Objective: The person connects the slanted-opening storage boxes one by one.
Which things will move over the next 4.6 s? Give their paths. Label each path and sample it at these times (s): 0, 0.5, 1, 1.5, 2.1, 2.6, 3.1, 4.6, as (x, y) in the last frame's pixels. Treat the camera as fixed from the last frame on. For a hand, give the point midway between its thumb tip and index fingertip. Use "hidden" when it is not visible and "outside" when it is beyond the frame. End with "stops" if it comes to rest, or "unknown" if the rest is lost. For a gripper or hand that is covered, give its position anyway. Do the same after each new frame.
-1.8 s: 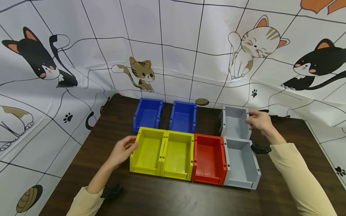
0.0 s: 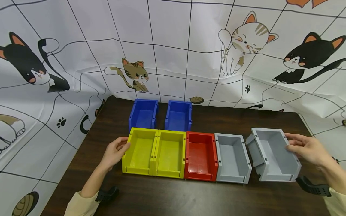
gray storage bin: (273, 155) (270, 155) (270, 156) (267, 157) (264, 158) (261, 160) stops
right hand: (279, 140) (275, 142) (276, 137) (249, 143) (244, 146) (241, 148) (241, 149) (224, 114)

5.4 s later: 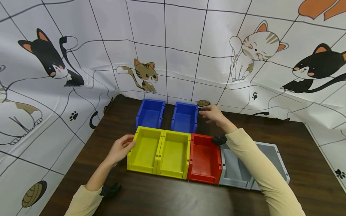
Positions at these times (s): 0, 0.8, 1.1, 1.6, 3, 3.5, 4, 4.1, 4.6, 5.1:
blue storage bin: (184, 118) (184, 118) (188, 117) (206, 111) (295, 149) (300, 156) (304, 163) stops
right hand: (199, 110) (194, 115) (197, 111) (215, 105) (308, 138) unknown

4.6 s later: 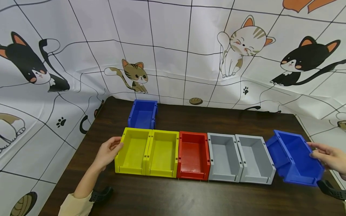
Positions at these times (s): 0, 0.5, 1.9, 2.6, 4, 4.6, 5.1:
gray storage bin: (255, 159) (255, 159) (255, 159) (255, 159) (255, 159) (251, 158) (242, 159)
blue storage bin: (295, 158) (294, 157) (289, 161) (284, 163) (285, 163) (283, 161) (273, 159)
connected row of yellow, red and gray bins: (178, 155) (178, 155) (178, 155) (178, 155) (178, 155) (175, 155) (168, 154)
left hand: (122, 140) (122, 140) (122, 139) (122, 140) (122, 140) (118, 141) (111, 140)
right hand: (307, 148) (306, 146) (288, 141) (259, 151) (259, 152) (243, 132) (215, 114)

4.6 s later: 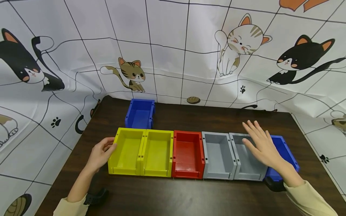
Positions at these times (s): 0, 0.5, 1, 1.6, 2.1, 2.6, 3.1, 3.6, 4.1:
gray storage bin: (248, 157) (240, 157) (235, 156) stops
blue storage bin: (279, 158) (270, 157) (265, 157) stops
blue storage bin: (140, 115) (140, 115) (140, 115) (140, 115) (140, 115) (140, 115) (141, 115) (147, 111) (161, 105)
connected row of yellow, red and gray bins: (173, 154) (166, 153) (163, 153) (161, 154) stops
left hand: (115, 141) (107, 140) (105, 140) (102, 140) stops
right hand: (240, 131) (212, 113) (183, 107) (158, 106) (150, 110) (149, 110) (150, 110) (156, 103) (170, 97)

